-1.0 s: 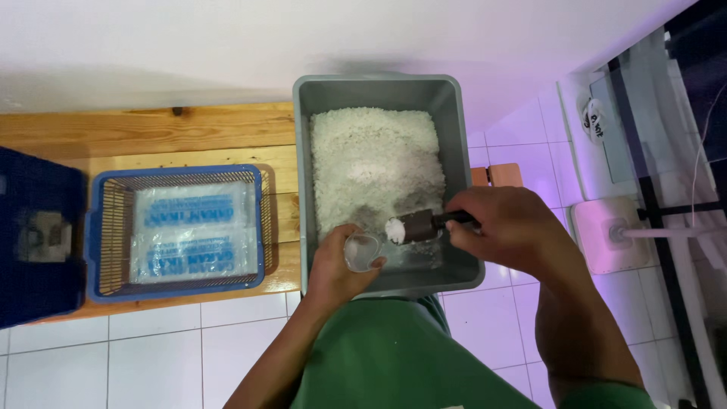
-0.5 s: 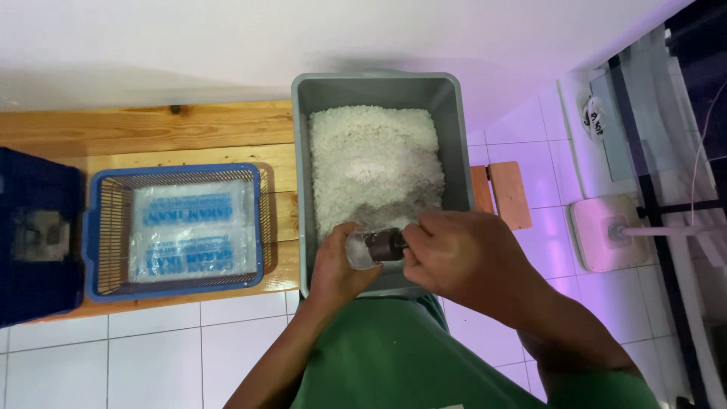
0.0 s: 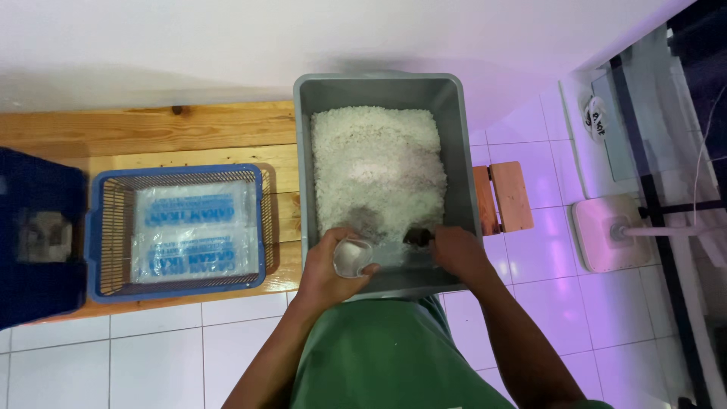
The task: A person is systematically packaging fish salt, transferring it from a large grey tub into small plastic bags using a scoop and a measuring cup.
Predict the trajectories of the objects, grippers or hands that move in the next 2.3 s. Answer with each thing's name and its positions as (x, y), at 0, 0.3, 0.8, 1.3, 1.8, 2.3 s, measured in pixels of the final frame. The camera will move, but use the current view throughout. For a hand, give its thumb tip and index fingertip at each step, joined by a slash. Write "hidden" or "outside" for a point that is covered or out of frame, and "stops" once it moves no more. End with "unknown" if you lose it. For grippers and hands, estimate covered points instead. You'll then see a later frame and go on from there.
clear plastic measuring cup: (352, 258) (355, 261) (358, 258) (362, 251) (344, 236) (332, 227)
dark brown scoop: (418, 237) (390, 217) (422, 220) (383, 243) (399, 233) (349, 234)
left hand: (377, 266)/(355, 234) (377, 270)/(358, 238) (380, 269)/(360, 235) (383, 258)/(363, 224) (374, 246)/(346, 212) (360, 237)/(333, 202)
right hand: (432, 245)/(440, 248) (402, 226)/(407, 221) (446, 226)/(449, 212) (402, 256)/(423, 251) (417, 236)/(430, 237) (354, 230)/(358, 254)

